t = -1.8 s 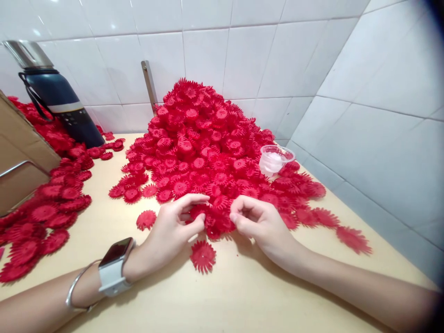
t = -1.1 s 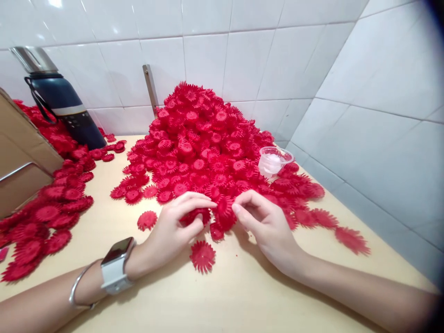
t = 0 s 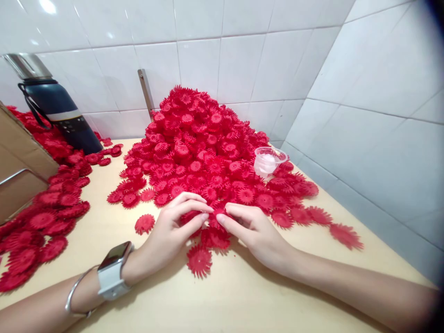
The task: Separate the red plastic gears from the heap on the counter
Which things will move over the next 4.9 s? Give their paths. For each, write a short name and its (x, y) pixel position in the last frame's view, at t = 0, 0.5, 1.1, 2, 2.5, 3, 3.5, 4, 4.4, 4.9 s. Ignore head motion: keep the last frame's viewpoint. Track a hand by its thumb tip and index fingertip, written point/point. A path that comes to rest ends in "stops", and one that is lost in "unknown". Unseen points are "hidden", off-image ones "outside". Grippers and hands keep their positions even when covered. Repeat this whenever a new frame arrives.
red plastic gear: (216, 220) (218, 219) (224, 234) (243, 263) stops
stack of red plastic gears: (194, 219) (198, 224) (190, 219) (210, 221) (212, 225) (212, 225) (211, 221) (210, 217) (201, 211) (188, 203)
left hand: (207, 215)/(215, 217) (213, 226)/(218, 231) (203, 210)/(205, 213) (210, 234)/(213, 213) (217, 238)/(222, 218) (214, 238)/(220, 220) (213, 232)/(217, 215) (211, 224)/(213, 211) (207, 217)/(205, 208) (192, 203)/(189, 191)
right hand: (217, 217)/(237, 233) (213, 225)/(240, 243) (223, 210)/(243, 226) (217, 224)/(215, 233) (213, 227)/(216, 232) (214, 227)/(216, 233) (221, 227)/(226, 231) (226, 222)/(230, 226) (230, 222)/(230, 224) (235, 215)/(237, 217)

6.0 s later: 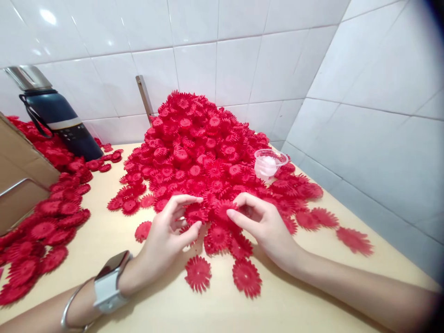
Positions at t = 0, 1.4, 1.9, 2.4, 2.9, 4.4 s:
stack of red plastic gears: (197, 214) (212, 234) (211, 235) (212, 236) (212, 227) (207, 232)
red plastic gear: (224, 213) (239, 255) stops
left hand: (199, 220)/(199, 203) (218, 250)/(216, 229) (219, 250)/(217, 232) (219, 250)/(217, 234) (213, 234)/(210, 225) (212, 241)/(208, 234)
right hand: (228, 210)/(238, 217) (214, 237)/(217, 239) (213, 240)/(218, 240) (216, 242)/(220, 247) (227, 235)/(231, 236) (220, 233)/(223, 247)

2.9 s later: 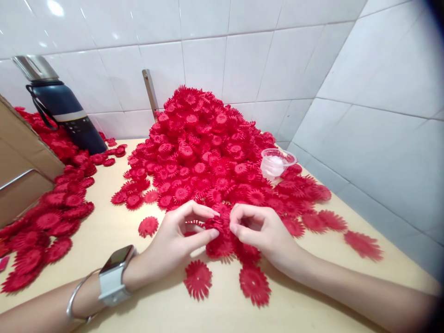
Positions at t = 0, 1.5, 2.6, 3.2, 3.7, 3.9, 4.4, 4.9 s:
stack of red plastic gears: (217, 225) (212, 229) (211, 223) (218, 226) (219, 225) (220, 226) (198, 213) (216, 221)
left hand: (219, 232)/(215, 223) (217, 238)/(213, 231) (207, 221)/(202, 238) (211, 227)/(217, 244) (212, 231)/(218, 246) (214, 234)/(213, 251) (189, 210)/(186, 227) (211, 229)/(206, 245)
right hand: (233, 233)/(237, 234) (226, 231)/(229, 245) (234, 217)/(238, 217) (222, 230)/(223, 237) (223, 234)/(224, 240) (228, 240)/(233, 241) (237, 223)/(241, 224) (221, 232)/(227, 235)

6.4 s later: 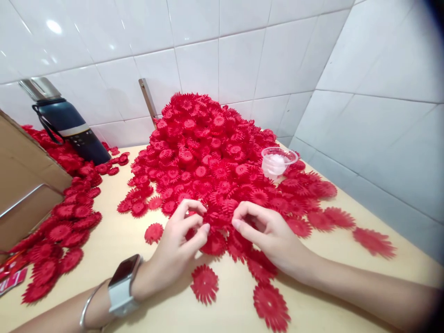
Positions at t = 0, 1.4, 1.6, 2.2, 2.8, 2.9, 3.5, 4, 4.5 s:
stack of red plastic gears: (210, 219) (222, 228) (222, 229) (211, 221) (200, 215) (196, 214) (218, 231) (218, 231) (219, 224)
left hand: (207, 225)/(201, 246) (216, 235)/(225, 245) (216, 237)/(224, 247) (205, 221)/(205, 239) (195, 218)/(195, 232) (190, 210)/(191, 224) (214, 236)/(213, 242) (217, 240)/(220, 244) (214, 226)/(222, 243)
right hand: (233, 223)/(238, 232) (226, 226)/(228, 233) (227, 230)/(229, 236) (237, 228)/(239, 230) (239, 225)/(240, 226) (240, 223)/(242, 224) (226, 234)/(226, 240) (224, 233)/(224, 240) (226, 223)/(225, 226)

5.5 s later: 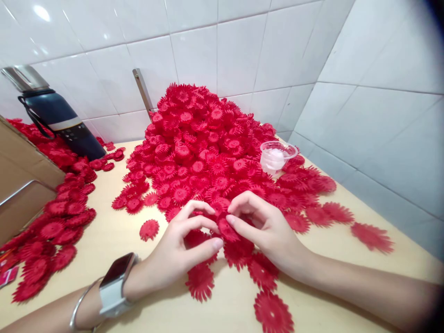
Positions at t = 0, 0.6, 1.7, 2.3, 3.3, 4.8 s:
stack of red plastic gears: (212, 228) (217, 227) (218, 226) (217, 226) (220, 230) (220, 230)
red plastic gear: (229, 228) (236, 259) stops
left hand: (220, 239)/(221, 242) (217, 232)/(217, 243) (214, 229)/(220, 238) (213, 225)/(216, 233) (220, 237)/(218, 241) (219, 234)/(218, 241)
right hand: (228, 218)/(231, 219) (229, 217)/(235, 217) (221, 229)/(223, 234) (222, 229)/(228, 234) (222, 231)/(226, 238) (222, 232)/(229, 241)

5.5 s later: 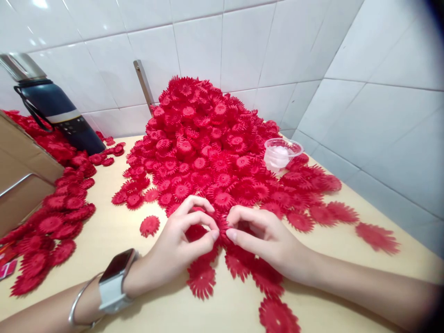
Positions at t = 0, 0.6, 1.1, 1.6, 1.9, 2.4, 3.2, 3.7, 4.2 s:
stack of red plastic gears: (222, 228) (221, 228) (205, 215) (181, 210) (188, 207) (221, 225) stops
red plastic gear: hidden hidden (230, 214) (258, 222) (239, 216) hidden hidden hidden hidden
left hand: (216, 231)/(218, 240) (216, 233)/(219, 240) (202, 213)/(204, 222) (190, 204)/(193, 213) (192, 205)/(192, 204) (218, 234)/(220, 233) (221, 234)/(219, 235) (221, 233)/(220, 240) (216, 227)/(219, 235)
right hand: (225, 231)/(233, 240) (219, 244)/(230, 241) (231, 219)/(241, 229) (254, 216)/(264, 226) (241, 212)/(249, 222) (226, 230)/(233, 241) (225, 232)/(234, 245) (227, 232)/(236, 249) (225, 229)/(235, 247)

